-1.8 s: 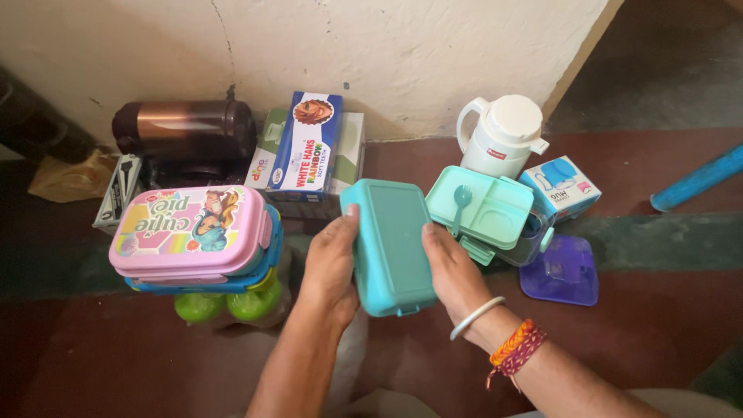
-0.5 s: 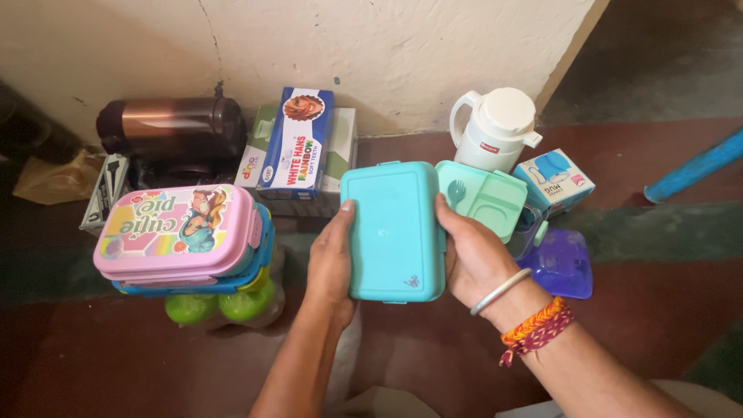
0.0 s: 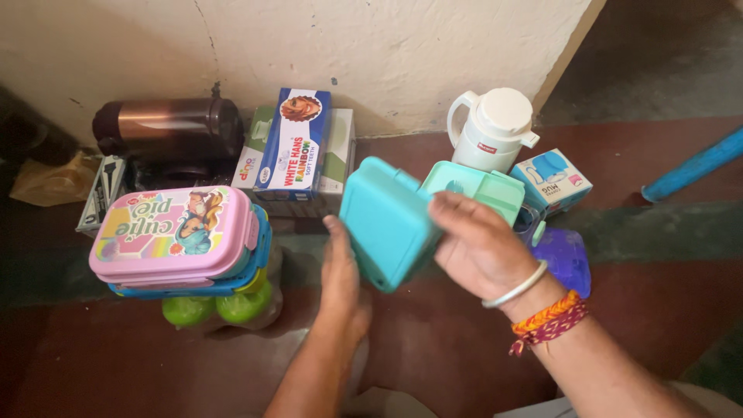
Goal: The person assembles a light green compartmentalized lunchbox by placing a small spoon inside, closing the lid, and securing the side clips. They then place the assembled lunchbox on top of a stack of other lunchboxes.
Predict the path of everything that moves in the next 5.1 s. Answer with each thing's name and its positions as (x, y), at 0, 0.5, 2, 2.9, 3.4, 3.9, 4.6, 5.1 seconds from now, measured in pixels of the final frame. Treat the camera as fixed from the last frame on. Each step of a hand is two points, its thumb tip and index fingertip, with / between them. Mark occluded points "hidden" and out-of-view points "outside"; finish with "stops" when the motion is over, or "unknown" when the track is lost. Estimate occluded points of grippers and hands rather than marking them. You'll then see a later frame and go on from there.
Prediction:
teal lunchbox base: (387, 223) (378, 246) (377, 231) (401, 231) (362, 226) (367, 222) (378, 218) (385, 215)
left hand: (327, 220)/(352, 219) (314, 226)/(327, 214) (343, 207)/(384, 207) (361, 215)/(369, 201) (321, 209)/(352, 202) (377, 226)/(321, 196) (380, 233)/(333, 185) (322, 199)/(337, 184)
right hand: (434, 201)/(413, 195) (408, 227)/(408, 244) (384, 252)/(381, 245) (404, 220)/(405, 237) (386, 255)/(392, 256) (400, 233)/(412, 246) (400, 233)/(416, 242) (402, 271)/(382, 264)

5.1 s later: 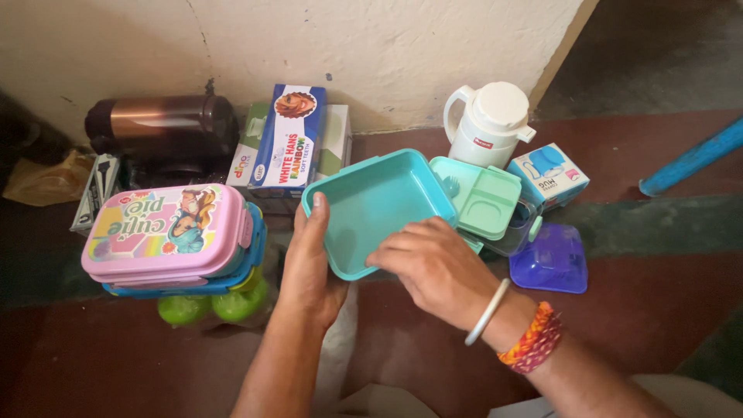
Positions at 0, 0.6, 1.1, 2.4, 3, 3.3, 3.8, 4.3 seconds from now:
teal lunchbox base: (378, 212) (402, 226) (394, 223) (384, 265) stops
small teal spoon: (450, 189) (450, 189) (450, 189) (450, 189) (446, 199) (400, 223) (387, 269) (395, 276)
light green compartment tray: (478, 197) (478, 197) (478, 197) (478, 197) (478, 197) (478, 197) (478, 197) (459, 193)
left hand: (315, 197)/(330, 181) (350, 213)/(362, 195) (320, 212)/(341, 203) (341, 270)/(331, 256) (342, 274)/(337, 255) stops
right hand: (396, 269)/(375, 262) (373, 261)/(418, 189) (361, 315)/(366, 283) (437, 243)/(439, 220) (444, 230)/(437, 220) (428, 246)/(421, 236) (421, 267)/(412, 266) (434, 237)/(433, 233)

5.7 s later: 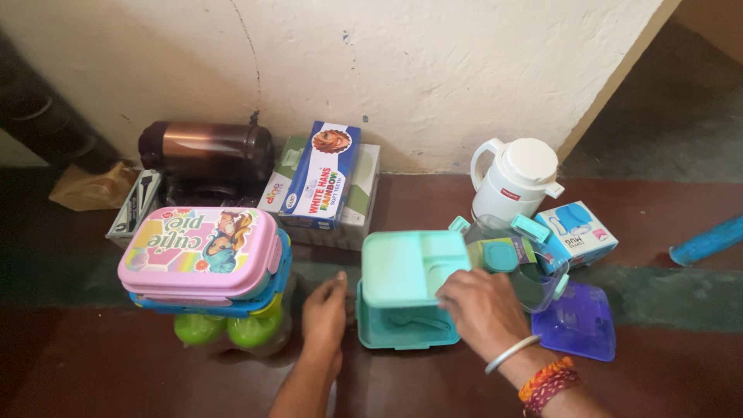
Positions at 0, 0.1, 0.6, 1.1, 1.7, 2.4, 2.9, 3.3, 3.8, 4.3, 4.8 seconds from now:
teal lunchbox base: (406, 322) (403, 333) (401, 344) (404, 344) (404, 344) (400, 346) (404, 352) (404, 354) (402, 351) (397, 343) (375, 346)
light green compartment tray: (416, 268) (403, 280) (404, 301) (408, 299) (410, 300) (408, 302) (406, 309) (403, 311) (403, 308) (398, 302) (397, 303)
left hand: (343, 278)/(350, 283) (343, 273)/(356, 278) (365, 308)/(352, 292) (368, 304)/(354, 288) (368, 302)/(357, 288) (365, 305)/(353, 292) (362, 312)/(353, 308) (361, 298)/(360, 300) (358, 299)/(356, 295) (355, 292)/(351, 289) (354, 294)/(351, 291)
right hand: (443, 303)/(443, 301) (433, 315)/(435, 314) (432, 338)/(431, 333) (434, 339)/(435, 337) (439, 337)/(439, 337) (436, 343)/(436, 339) (439, 348)/(437, 341) (436, 323)/(440, 307) (452, 325)/(459, 286) (423, 319)/(445, 273) (388, 343)/(411, 288)

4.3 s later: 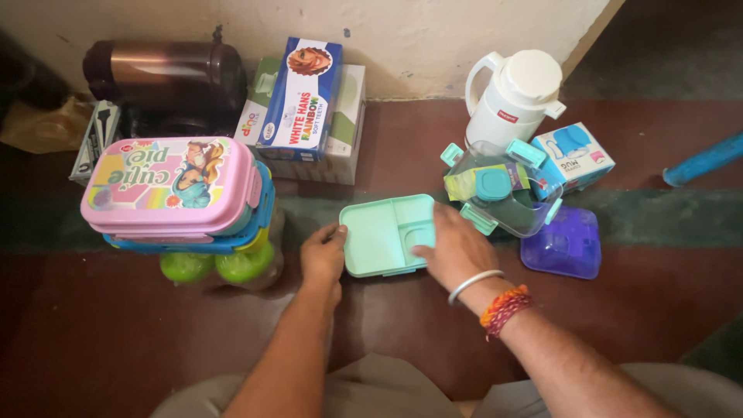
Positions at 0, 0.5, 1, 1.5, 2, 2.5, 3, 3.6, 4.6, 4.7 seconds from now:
teal lunchbox base: (389, 273) (368, 277) (396, 272) (396, 272) (396, 271) (393, 270) (393, 269) (390, 269) (398, 267) (398, 267)
small teal sauce container: (492, 183) (492, 183) (485, 183) (488, 185) (433, 226) (420, 239) (417, 239) (420, 232) stops
clear lid with green clips: (502, 189) (502, 189) (502, 189) (502, 189) (502, 189) (502, 189) (502, 189) (502, 189) (494, 179) (482, 162)
left hand: (345, 227)/(341, 224) (344, 228)/(341, 226) (346, 229)/(341, 228) (347, 228)/(341, 228) (347, 227)/(342, 225) (346, 227)/(341, 226) (347, 225)/(343, 225) (346, 225)/(342, 223) (326, 208)/(326, 214) (330, 204)/(330, 207)
right hand: (415, 250)/(437, 203) (380, 274)/(402, 220) (482, 199)/(478, 172) (488, 203)/(485, 173) (436, 245)/(433, 211) (429, 259)/(425, 227) (427, 259)/(429, 244) (404, 309)/(409, 240) (485, 206)/(484, 192) (477, 199)/(478, 179)

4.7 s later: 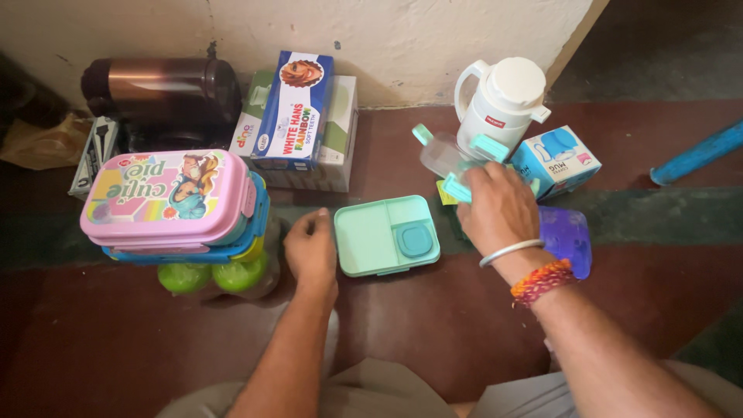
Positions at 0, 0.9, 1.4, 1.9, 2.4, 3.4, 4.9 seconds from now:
clear lid with green clips: (470, 166) (391, 178) (396, 197) (398, 205) (391, 218) (386, 232) (410, 161)
left hand: (325, 211)/(324, 214) (346, 193)/(339, 188) (323, 184)/(349, 184) (351, 205)/(356, 201) (338, 207)/(343, 209) (337, 218)/(333, 219) (291, 183)/(335, 190)
right hand: (466, 203)/(466, 183) (458, 169)/(441, 179) (447, 184)/(445, 179) (462, 181)/(449, 188) (452, 203)/(449, 211) (434, 229)/(438, 233) (468, 173)/(455, 179)

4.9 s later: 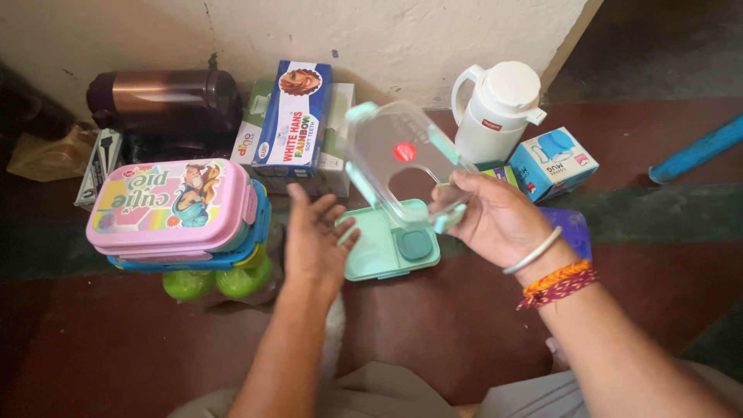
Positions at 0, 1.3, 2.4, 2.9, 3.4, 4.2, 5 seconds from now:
clear lid with green clips: (406, 165) (387, 234) stops
left hand: (290, 190)/(334, 195) (333, 227)/(335, 234) (338, 235)/(342, 246) (344, 240)/(342, 247) (345, 245)/(340, 242) (348, 246)/(326, 235) (349, 247)/(326, 235)
right hand: (463, 176)/(450, 182) (432, 218)/(436, 207) (428, 233)/(441, 211) (431, 237)/(443, 211) (435, 244)/(438, 211) (432, 258)/(436, 213) (427, 248)/(423, 262)

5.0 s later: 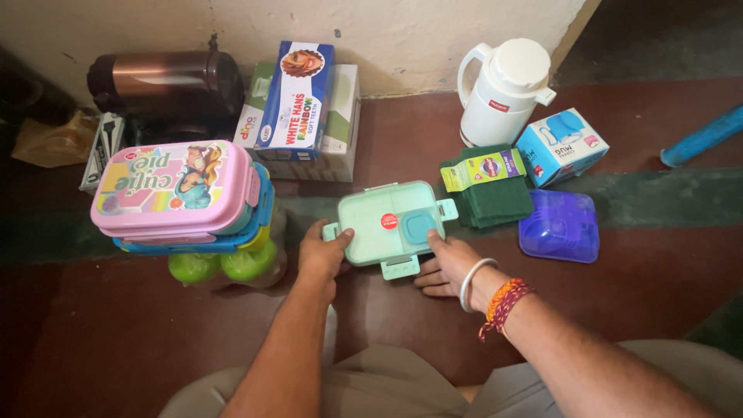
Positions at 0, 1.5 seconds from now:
right hand: (431, 232)/(427, 247) (425, 234)/(440, 213)

